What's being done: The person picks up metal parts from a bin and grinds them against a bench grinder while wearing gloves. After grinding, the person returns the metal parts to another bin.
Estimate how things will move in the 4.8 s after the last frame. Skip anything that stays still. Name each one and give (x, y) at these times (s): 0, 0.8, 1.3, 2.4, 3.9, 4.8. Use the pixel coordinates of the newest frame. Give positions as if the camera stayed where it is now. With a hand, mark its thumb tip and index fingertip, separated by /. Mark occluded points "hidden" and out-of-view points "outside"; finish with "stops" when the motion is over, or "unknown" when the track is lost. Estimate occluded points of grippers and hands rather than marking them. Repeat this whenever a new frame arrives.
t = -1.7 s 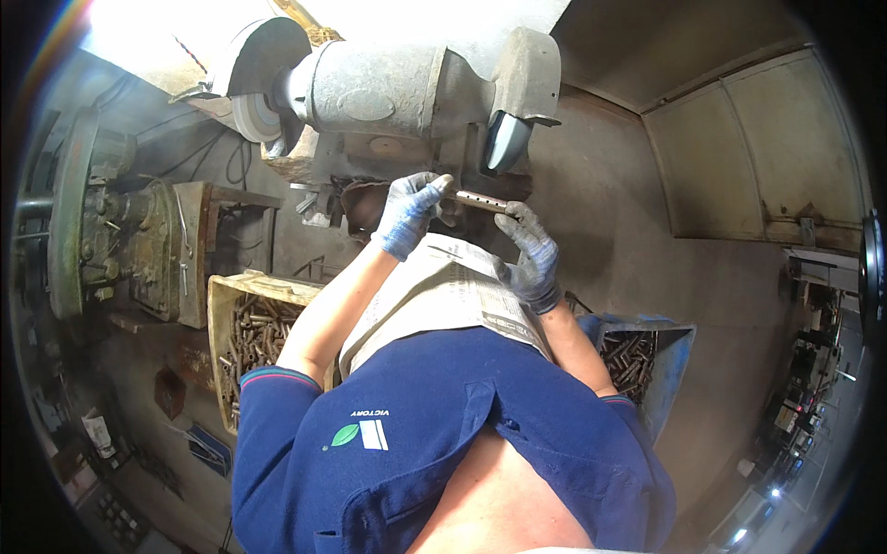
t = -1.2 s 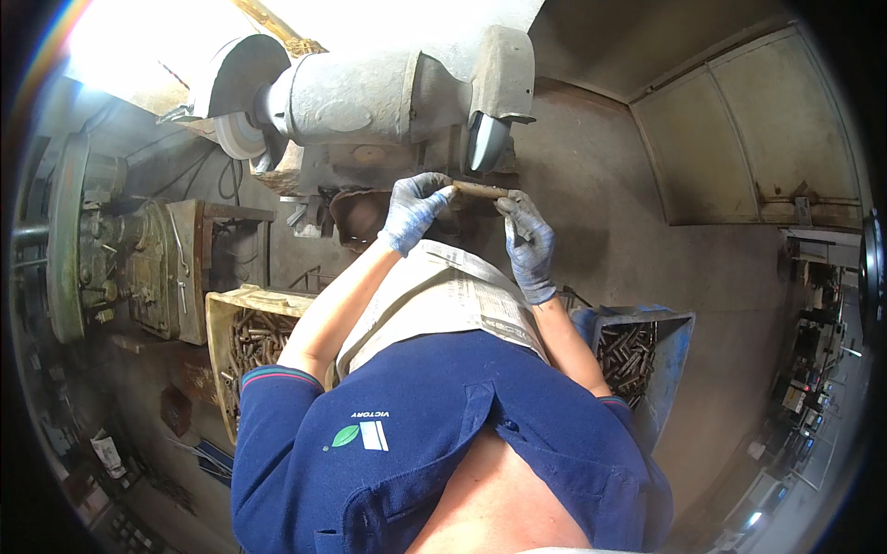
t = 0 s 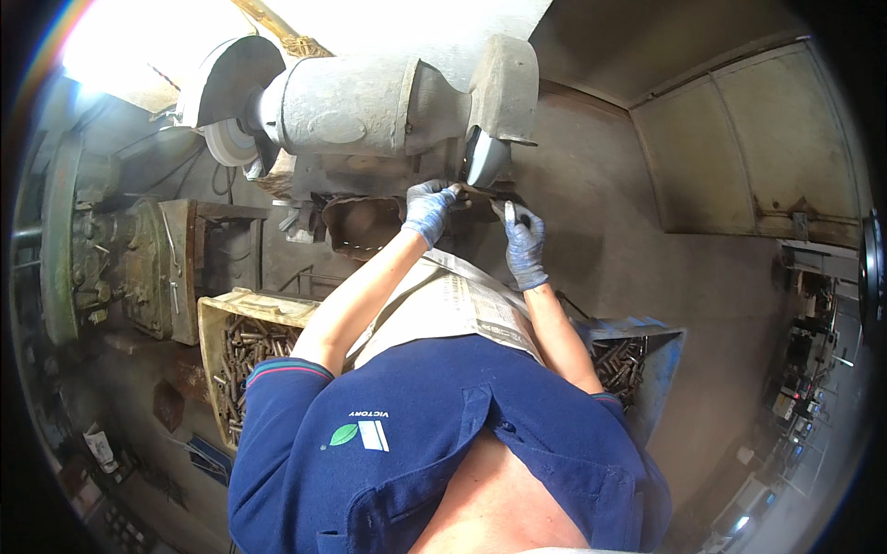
perforated metal tube: (480, 193) (449, 188) (474, 235) hidden hidden hidden
perforated metal tube: hidden hidden hidden hidden (320, 275) (432, 269)
left hand: (458, 186)/(462, 187) (426, 187)/(429, 185) (441, 235)/(445, 219) (234, 330)/(233, 325) (290, 269)/(296, 251) (429, 241)/(443, 225)
right hand: (505, 206)/(499, 209) (475, 213)/(471, 202) (488, 285)/(497, 254) (554, 277)/(555, 268) (373, 282)/(360, 270) (469, 278)/(456, 274)

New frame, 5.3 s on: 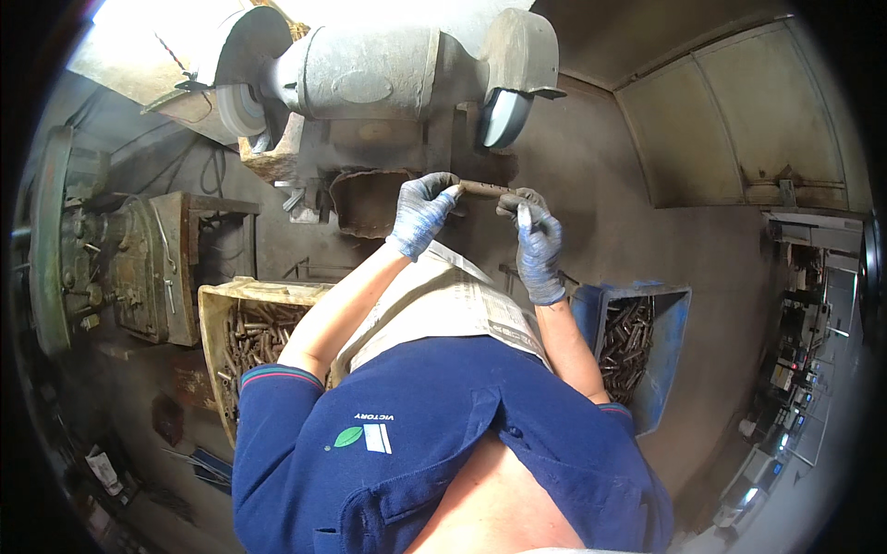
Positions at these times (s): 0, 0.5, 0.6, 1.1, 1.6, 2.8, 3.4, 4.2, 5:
perforated metal tube: (485, 190) (500, 159) (499, 156) (483, 155) (487, 157) (484, 172) (495, 160) (467, 154) (502, 173)
left hand: (459, 186)/(463, 182) (476, 157)/(480, 156) (478, 155)/(480, 154) (463, 151)/(467, 151) (467, 151)/(470, 151) (449, 177)/(454, 171) (474, 155)/(477, 155) (439, 152)/(442, 150) (469, 162)/(468, 168)
right hand: (516, 208)/(509, 199) (524, 181)/(520, 172) (526, 176)/(521, 168) (512, 171)/(505, 165) (515, 169)/(506, 166) (508, 215)/(510, 187) (531, 174)/(519, 169) (498, 181)/(492, 169) (520, 218)/(523, 189)

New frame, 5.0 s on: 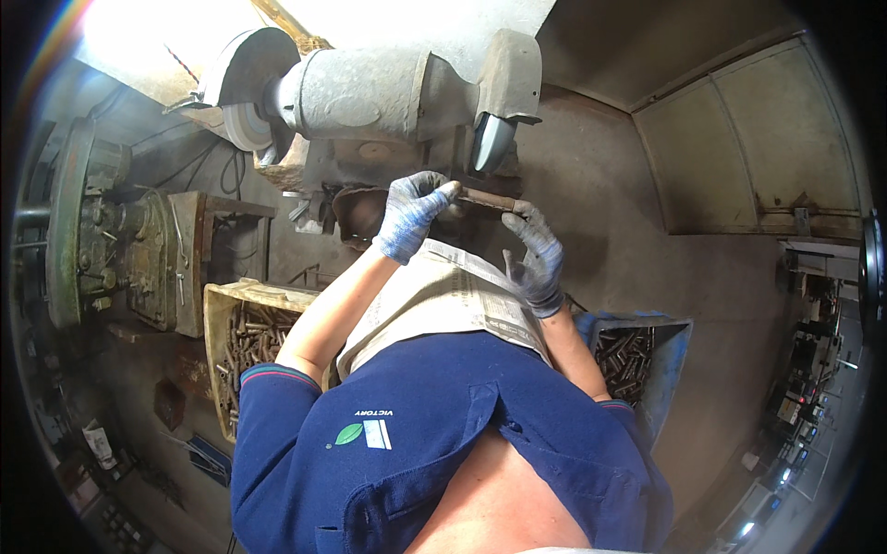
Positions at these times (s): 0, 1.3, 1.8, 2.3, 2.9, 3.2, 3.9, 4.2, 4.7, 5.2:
perforated metal tube: (486, 199) (476, 178) (469, 176) (474, 200) (544, 257) (598, 308) hidden hidden hidden hidden
left hand: (454, 187)/(455, 192) (457, 171)/(460, 174) (449, 168)/(453, 172) (443, 203)/(446, 194) (508, 249)/(514, 242) (554, 305)/(557, 290) (275, 341)/(274, 337) (246, 383)/(243, 381) (271, 389)/(266, 394) (252, 391)/(248, 386)
right hand: (501, 245)/(506, 216) (500, 197)/(496, 188) (492, 196)/(487, 186) (488, 244)/(496, 216) (543, 307)/(561, 278) (629, 334)/(615, 316) (629, 292)/(628, 282) (603, 269)/(600, 261) (562, 248)/(559, 240) (542, 256)/(538, 247)

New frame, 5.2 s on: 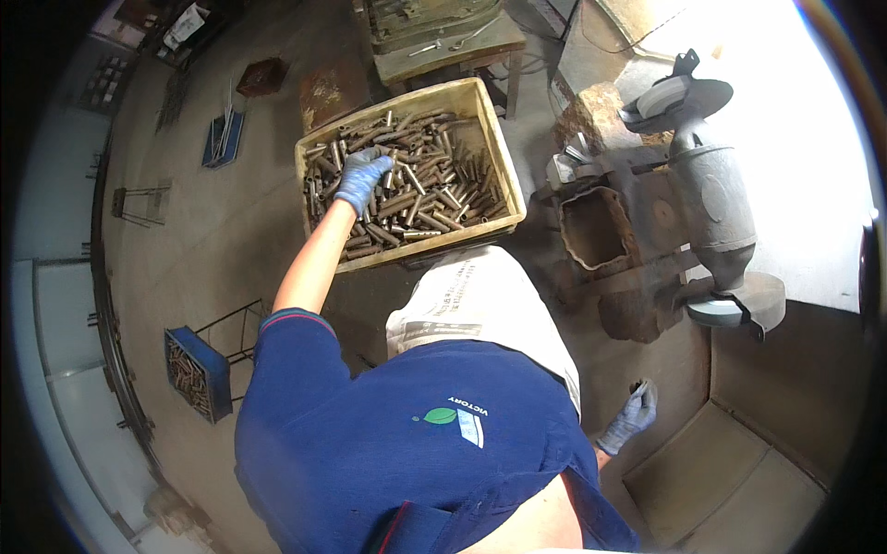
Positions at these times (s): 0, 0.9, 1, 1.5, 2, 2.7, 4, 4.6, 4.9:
perforated metal tube: (381, 157) (648, 308) (651, 315) (678, 324) (681, 323) (675, 299) (682, 313) (676, 326) (675, 317)
left hand: (400, 156)/(400, 150) (653, 304)/(658, 305) (656, 309)/(660, 309) (672, 301)/(673, 301) (677, 305)/(676, 310) (673, 283)/(672, 286) (678, 285)/(672, 286) (675, 308)/(675, 310) (676, 301)/(676, 304)
right hand: (637, 388)/(640, 382) (635, 325)/(642, 316) (642, 334)/(647, 327) (668, 350)/(675, 345) (672, 349)/(677, 343) (672, 327)/(671, 319) (663, 340)/(680, 333) (668, 353)/(674, 345) (669, 345)/(671, 337)

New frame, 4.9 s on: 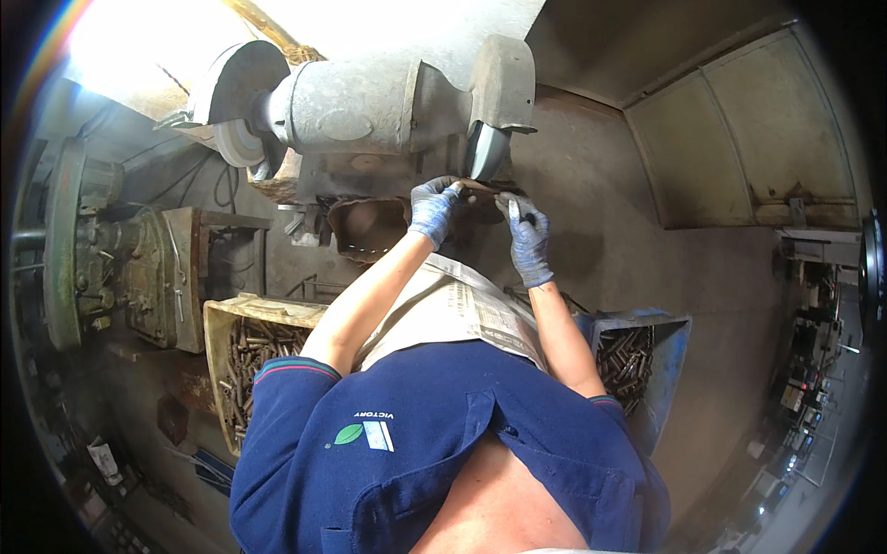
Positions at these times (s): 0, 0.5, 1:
perforated metal tube: (480, 187) (471, 186) (458, 182)
left hand: (462, 182)/(465, 182) (454, 180)/(457, 182) (441, 176)/(445, 178)
right hand: (509, 205)/(502, 197) (500, 201)/(493, 196) (487, 196)/(479, 191)

